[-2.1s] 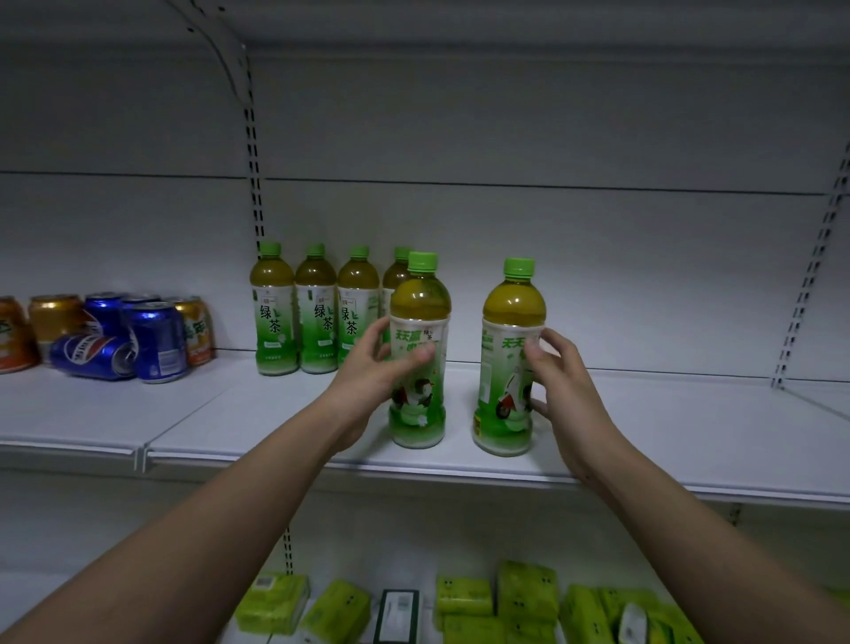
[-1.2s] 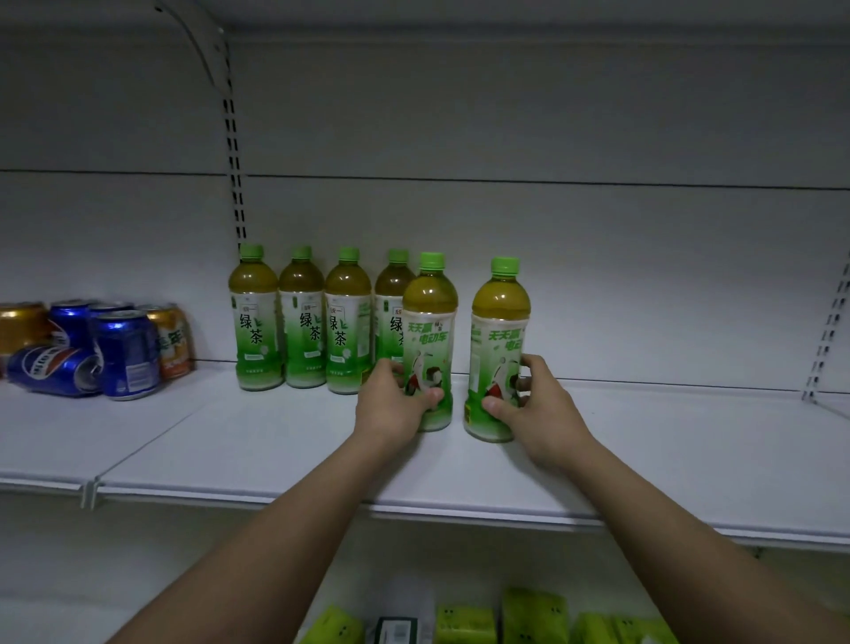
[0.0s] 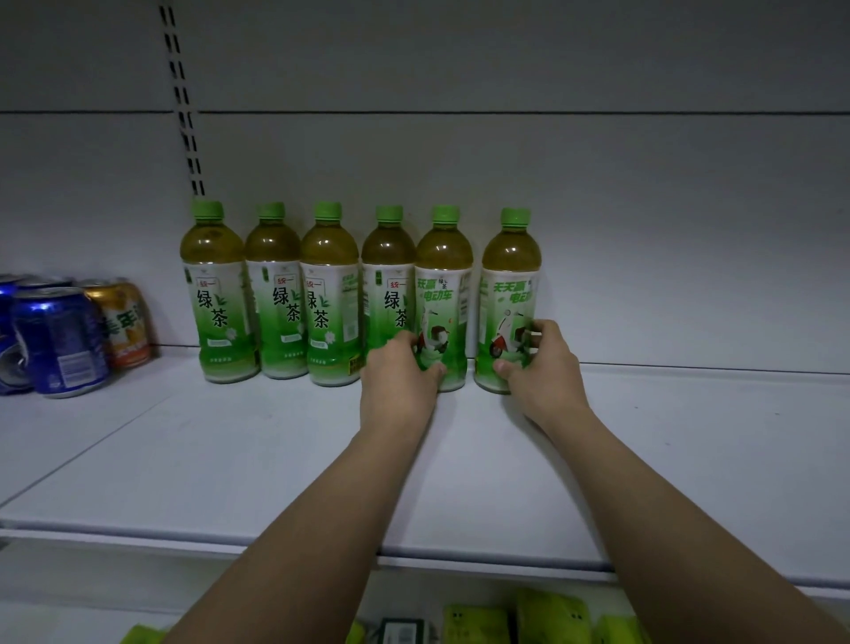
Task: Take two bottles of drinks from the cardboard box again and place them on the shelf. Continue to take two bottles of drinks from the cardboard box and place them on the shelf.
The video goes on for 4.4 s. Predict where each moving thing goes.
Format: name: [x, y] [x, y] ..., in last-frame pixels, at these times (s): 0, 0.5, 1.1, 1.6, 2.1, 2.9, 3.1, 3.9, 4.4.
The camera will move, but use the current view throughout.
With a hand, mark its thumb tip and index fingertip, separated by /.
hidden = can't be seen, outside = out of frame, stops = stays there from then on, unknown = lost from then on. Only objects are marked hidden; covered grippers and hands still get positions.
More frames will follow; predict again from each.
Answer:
green tea bottle: [442, 299] [444, 297] [418, 292] stops
left hand: [442, 360]/[417, 335] [462, 376]/[436, 363] [478, 575]/[458, 551] outside outside outside outside outside outside
right hand: [499, 361]/[522, 327] [507, 373]/[525, 359] [523, 544]/[532, 554] outside outside outside outside outside outside

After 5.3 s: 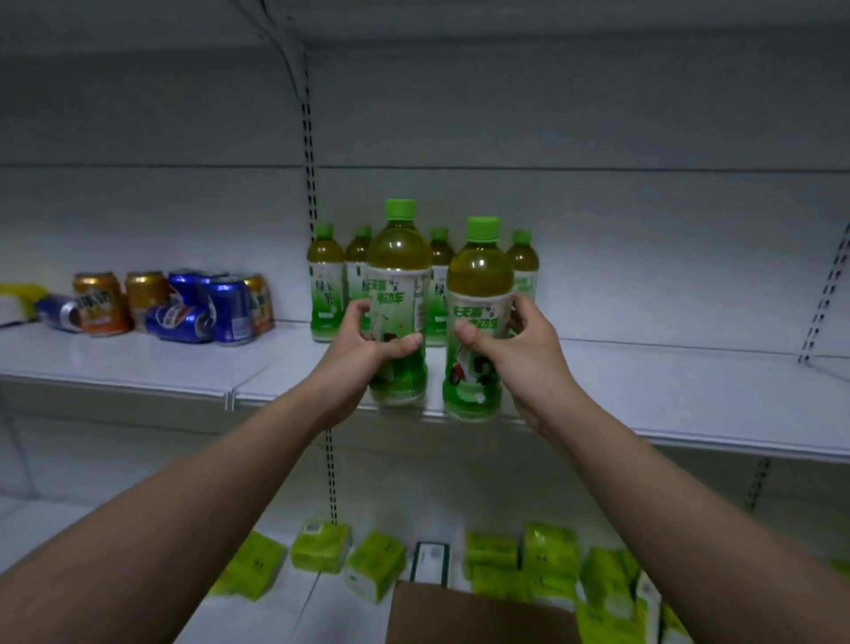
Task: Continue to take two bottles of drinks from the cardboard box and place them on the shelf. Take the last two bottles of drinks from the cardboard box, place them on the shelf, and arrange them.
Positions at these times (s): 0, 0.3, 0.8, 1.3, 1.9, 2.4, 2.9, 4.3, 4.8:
green tea bottle: [398, 304] [401, 317] [402, 311] [361, 305] [312, 288] stops
green tea bottle: [478, 320] [470, 323] [469, 318] [420, 311] [359, 294] [359, 289] [359, 289] [361, 354] [361, 354]
left hand: [424, 344]/[394, 301] [424, 348]/[396, 311] [429, 356]/[391, 311] [383, 347]/[366, 309] [330, 322]/[308, 309] [330, 321]/[311, 305] [327, 322]/[305, 306] outside outside
right hand: [452, 323]/[475, 288] [449, 316]/[468, 290] [445, 347]/[467, 310] [399, 349]/[423, 313] [343, 325]/[364, 302] [344, 320]/[362, 302] [345, 329]/[368, 309] outside/[461, 641] outside

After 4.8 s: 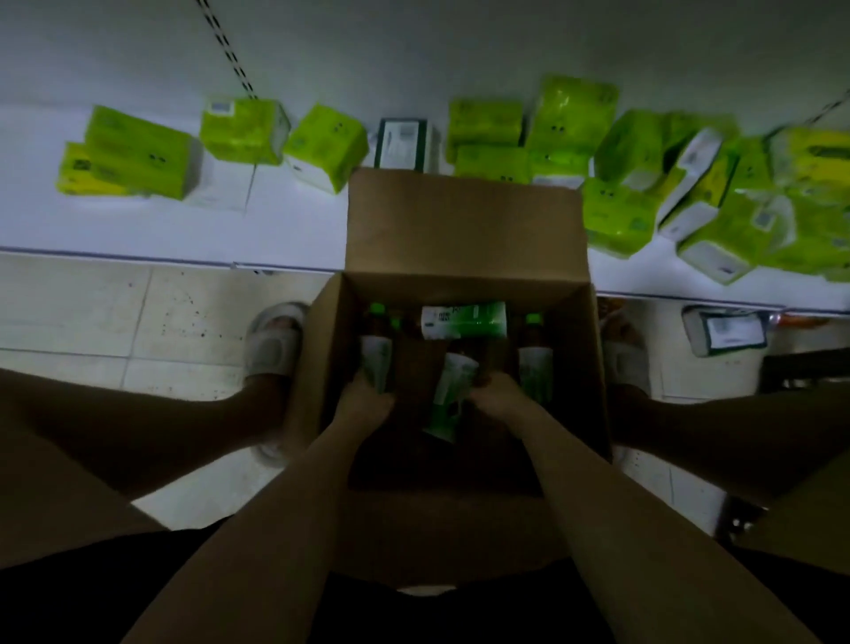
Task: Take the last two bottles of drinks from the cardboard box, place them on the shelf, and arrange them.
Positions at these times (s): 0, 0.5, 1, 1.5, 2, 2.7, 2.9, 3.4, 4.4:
green tea bottle: [376, 356] [383, 371] [393, 390] [402, 365] [402, 267] hidden hidden hidden hidden
green tea bottle: [453, 388] [454, 388] [457, 395] [470, 398] [489, 296] hidden hidden hidden hidden
left hand: [394, 390]/[375, 370] [410, 405]/[371, 380] [419, 413]/[383, 401] [428, 417]/[405, 393] [435, 360]/[384, 299] unknown
right hand: [454, 387]/[452, 382] [435, 389]/[454, 379] [448, 404]/[468, 400] [469, 422]/[475, 401] [468, 342]/[503, 290] unknown

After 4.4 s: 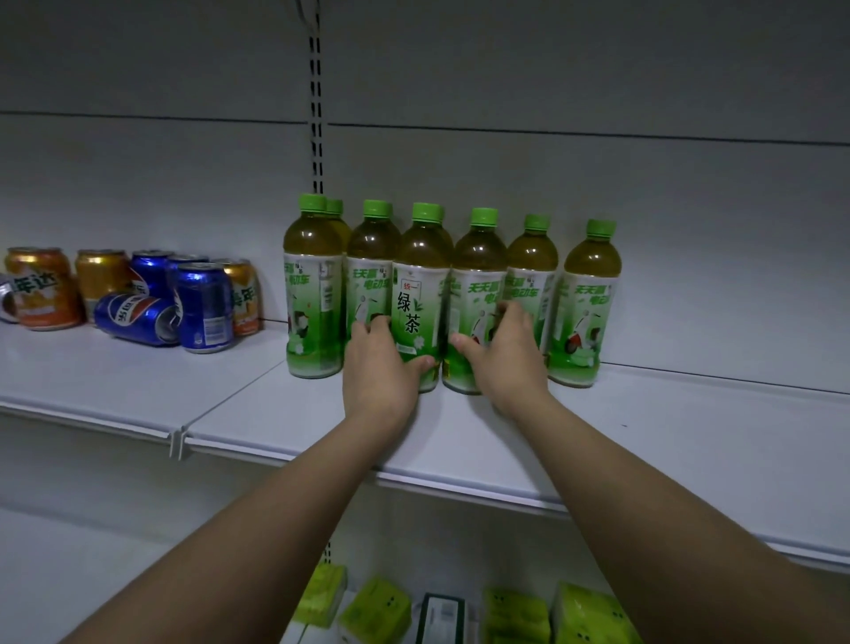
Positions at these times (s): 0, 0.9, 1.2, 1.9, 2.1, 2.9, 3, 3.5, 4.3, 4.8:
green tea bottle: [474, 301] [541, 286] stops
left hand: [430, 352]/[393, 322] [477, 455]/[458, 466] outside outside outside outside outside outside outside outside
right hand: [451, 331]/[492, 308] [530, 408]/[537, 446] [559, 643]/outside outside outside outside outside outside outside outside

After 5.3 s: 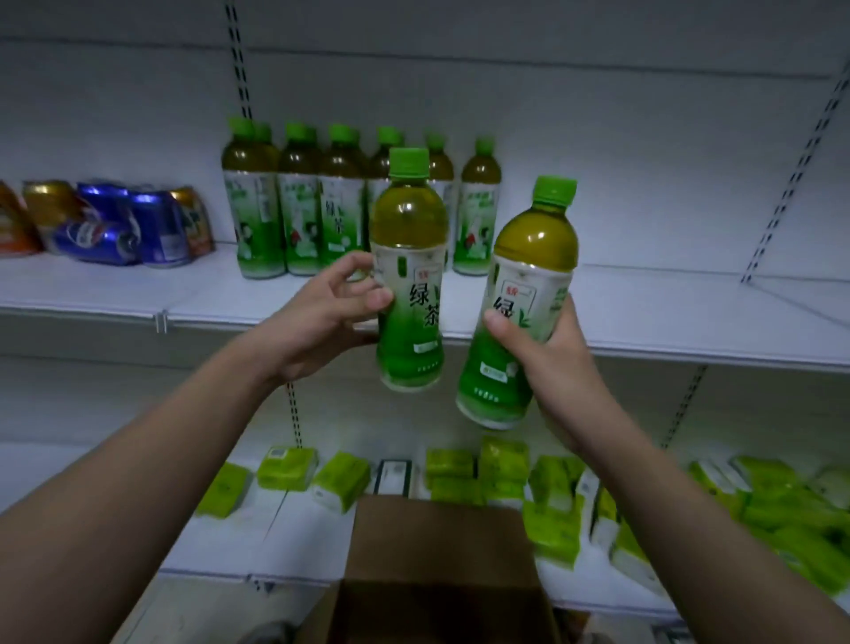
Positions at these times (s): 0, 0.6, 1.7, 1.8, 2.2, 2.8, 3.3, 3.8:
green tea bottle: [384, 162] [384, 162] [384, 162] [382, 174] [388, 193] [392, 205] stops
green tea bottle: [409, 272] [432, 219] [433, 203] stops
green tea bottle: [522, 304] [493, 224] [477, 204] stops
left hand: [401, 302]/[398, 268] [431, 226]/[418, 210] [390, 221]/[374, 170] [396, 237]/[366, 167] [405, 257]/[382, 175] [342, 225]/[289, 143] [332, 246]/[239, 173] [344, 250]/[268, 174]
right hand: [480, 317]/[508, 290] [466, 237]/[483, 220] [449, 232]/[498, 169] [432, 235]/[477, 160] [423, 249]/[468, 170] [401, 230]/[444, 152] [392, 248]/[425, 168] [404, 249]/[444, 172]

